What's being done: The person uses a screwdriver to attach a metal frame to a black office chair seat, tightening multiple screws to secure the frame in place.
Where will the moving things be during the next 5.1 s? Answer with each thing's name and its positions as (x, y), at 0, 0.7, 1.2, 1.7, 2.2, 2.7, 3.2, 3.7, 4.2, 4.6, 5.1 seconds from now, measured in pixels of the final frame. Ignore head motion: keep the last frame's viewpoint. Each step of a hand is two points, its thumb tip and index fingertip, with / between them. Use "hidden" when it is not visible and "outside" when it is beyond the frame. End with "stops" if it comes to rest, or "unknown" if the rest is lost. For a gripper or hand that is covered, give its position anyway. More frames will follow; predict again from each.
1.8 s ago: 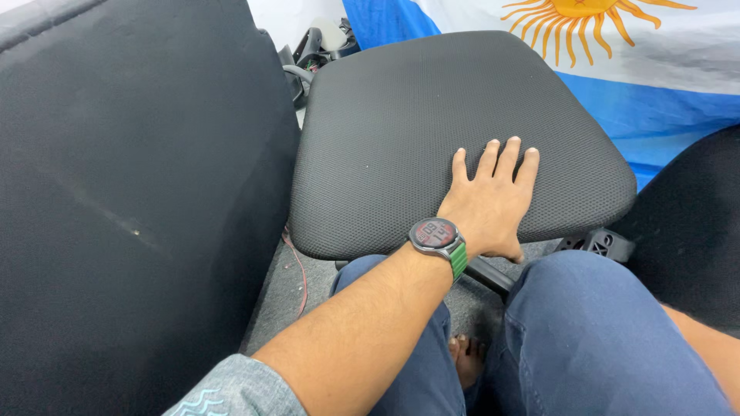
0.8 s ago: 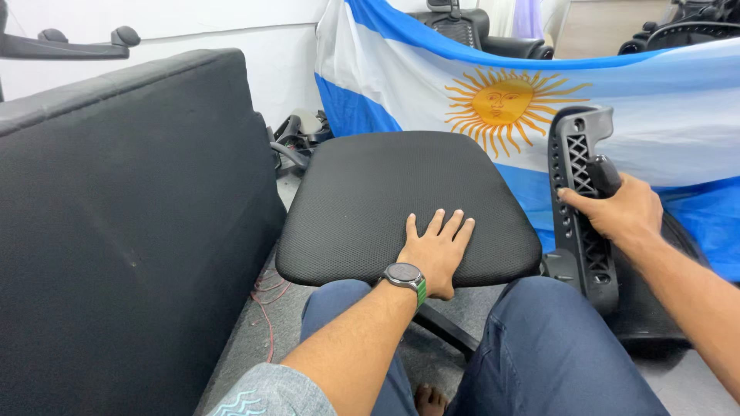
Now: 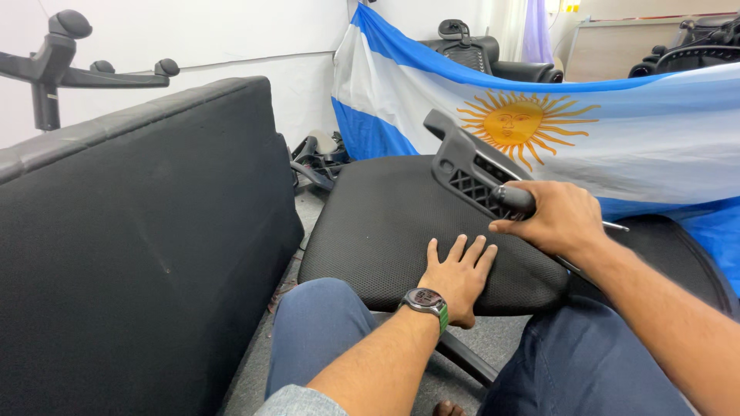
grey plastic armrest frame: (491, 185) (516, 218) (504, 213) (501, 208) (448, 211) (438, 225) (427, 221) (483, 205) (480, 223) (450, 210) (444, 223)
black-handled screwdriver: (541, 207) (509, 238) (499, 234) (499, 222) (462, 226) (466, 248) (483, 234) (559, 213) (564, 250) (598, 241) (614, 258)
black mesh office chair seat: (430, 235) (444, 255) (437, 254) (433, 255) (425, 251) (433, 248) (433, 248) (433, 248) (433, 248) (433, 248) (440, 254)
left hand: (464, 323)/(490, 245) (474, 355)/(502, 275) (483, 357)/(508, 282) (494, 359)/(511, 274) (550, 340)/(512, 304) (472, 288)/(469, 306) (433, 270)/(453, 293) (438, 232)/(449, 274) (441, 230)/(440, 233) (369, 206)/(388, 218) (333, 240)/(300, 251)
right hand: (494, 229)/(506, 192) (472, 272)/(472, 233) (470, 267)/(470, 234) (466, 256)/(478, 227) (426, 262)/(438, 234) (419, 271)/(431, 251) (432, 253)/(461, 248) (562, 161)/(537, 187) (567, 213)/(541, 228) (631, 212)/(570, 236) (674, 235)/(590, 251)

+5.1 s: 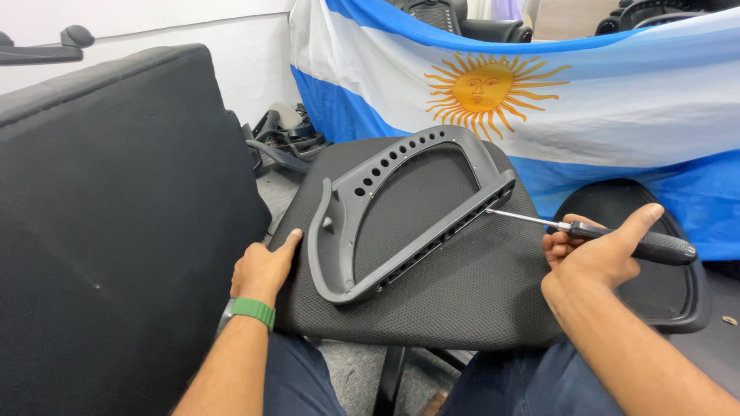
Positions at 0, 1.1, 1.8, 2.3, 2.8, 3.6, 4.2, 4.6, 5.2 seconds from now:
grey plastic armrest frame: (405, 210) (405, 210) (405, 210) (392, 234) (402, 221) (391, 228) (391, 235) (385, 232) (373, 231)
black-handled screwdriver: (601, 236) (609, 246) (618, 210) (459, 216) (454, 219) (450, 218) (457, 199) (450, 194) (417, 203)
black mesh office chair seat: (414, 245) (416, 268) stops
left hand: (299, 233)/(265, 247) (288, 278)/(265, 316) (315, 251)/(285, 251) (361, 255)/(332, 220) (346, 237)/(330, 206) (336, 225)/(333, 199) (339, 245)/(331, 207) (339, 243)/(326, 211) (376, 281)/(386, 275)
right hand: (667, 208)/(576, 229) (667, 209)/(577, 235) (685, 148)/(626, 206) (423, 201)/(439, 227) (423, 205)/(438, 239) (419, 221)/(428, 235) (434, 215)/(436, 206) (424, 218)/(426, 211) (393, 231)/(395, 219)

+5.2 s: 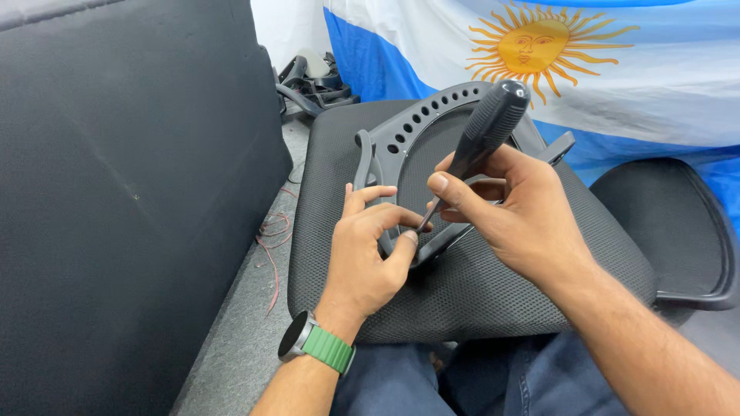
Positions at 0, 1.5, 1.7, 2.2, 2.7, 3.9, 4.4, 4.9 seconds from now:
black-handled screwdriver: (468, 156) (437, 154) (436, 152) (436, 152) (437, 154) (432, 153) (427, 154) (426, 165)
right hand: (440, 182)/(441, 172) (413, 185)/(418, 173) (413, 186)/(419, 176) (407, 181)/(427, 181) (406, 186)/(429, 183) (403, 189)/(425, 182) (406, 196)/(411, 183) (410, 202)/(401, 189)

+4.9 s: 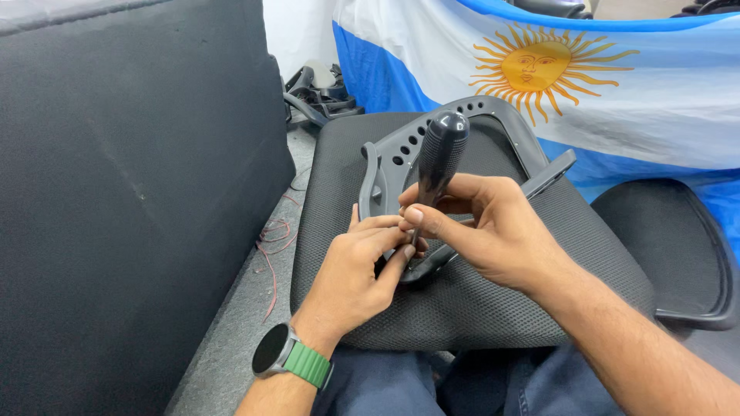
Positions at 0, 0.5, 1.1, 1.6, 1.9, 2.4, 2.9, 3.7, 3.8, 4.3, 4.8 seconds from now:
black-handled screwdriver: (432, 179) (429, 174) (431, 176) (421, 170) (430, 172) (426, 171) (433, 168) (439, 164) (439, 165) (433, 162) (423, 168)
left hand: (408, 251)/(417, 245) (405, 248)/(414, 236) (414, 250)/(418, 237) (417, 245)/(423, 237) (417, 247)/(426, 237) (423, 240)/(433, 228) (431, 240)/(425, 231) (424, 240)/(426, 225) (425, 240)/(425, 226) (424, 240)/(425, 223) (424, 241)/(431, 229)
right hand: (416, 215)/(407, 201) (417, 211)/(421, 187) (425, 204)/(418, 183) (420, 203)/(418, 180) (421, 209)/(428, 193) (431, 208)/(412, 178) (430, 200)/(429, 172) (429, 191)/(428, 165) (430, 193)/(427, 164) (426, 202)/(421, 163) (427, 204)/(414, 161)

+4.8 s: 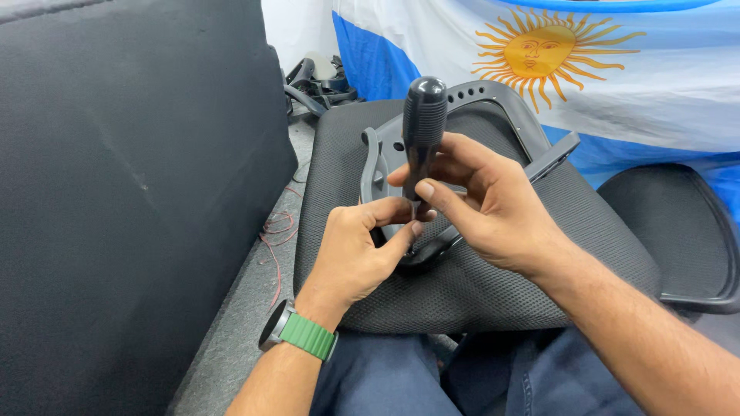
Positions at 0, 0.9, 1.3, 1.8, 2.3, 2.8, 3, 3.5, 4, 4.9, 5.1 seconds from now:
grey plastic armrest frame: (451, 165) (449, 165) (447, 168) (446, 166) (443, 169) (451, 168) (452, 168) (414, 148) (413, 138) (394, 136) (383, 115)
black-handled screwdriver: (420, 153) (422, 155) (427, 159) (434, 157) (506, 154) (519, 163) (523, 162) (530, 172) (511, 174) (494, 226) (501, 231)
left hand: (422, 227)/(429, 215) (422, 227)/(423, 215) (422, 231)/(418, 218) (425, 227)/(423, 214) (394, 212)/(359, 235) (404, 213)/(412, 217) (403, 201)/(414, 218) (438, 174)/(442, 196) (428, 182)/(431, 185) (416, 184)/(392, 173) (410, 189)/(381, 165)
right hand: (424, 189)/(411, 145) (430, 185)/(407, 151) (419, 194)/(412, 158) (415, 188)/(406, 163) (491, 146)/(485, 157) (530, 139)/(511, 156) (529, 140)/(514, 155) (525, 156)/(513, 160) (528, 174)/(514, 169) (496, 218)/(480, 214) (506, 220)/(484, 214)

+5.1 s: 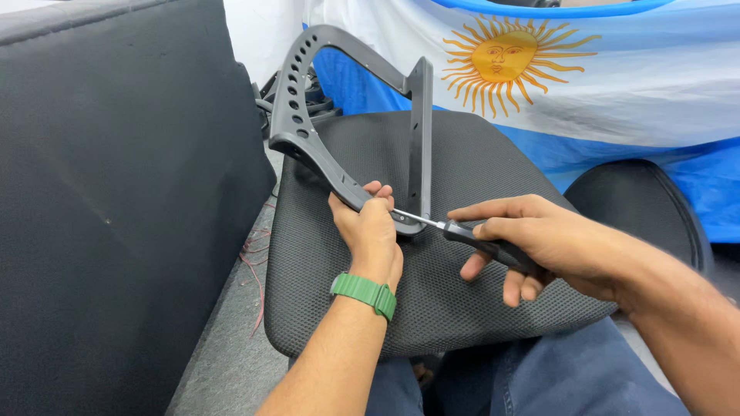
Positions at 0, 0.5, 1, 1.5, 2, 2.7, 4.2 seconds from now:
grey plastic armrest frame: (353, 127) (354, 125) (350, 117) (374, 114) (390, 123) stops
left hand: (385, 200)/(355, 177) (386, 209)/(361, 178) (379, 203)/(359, 176) (380, 207)/(356, 158) (389, 176)/(371, 159) stops
right hand: (478, 227)/(458, 221) (484, 228)/(451, 225) (485, 225)/(452, 224) (480, 215)/(451, 214) (469, 224)/(461, 230) (462, 248)/(457, 223) (462, 245)/(475, 231)

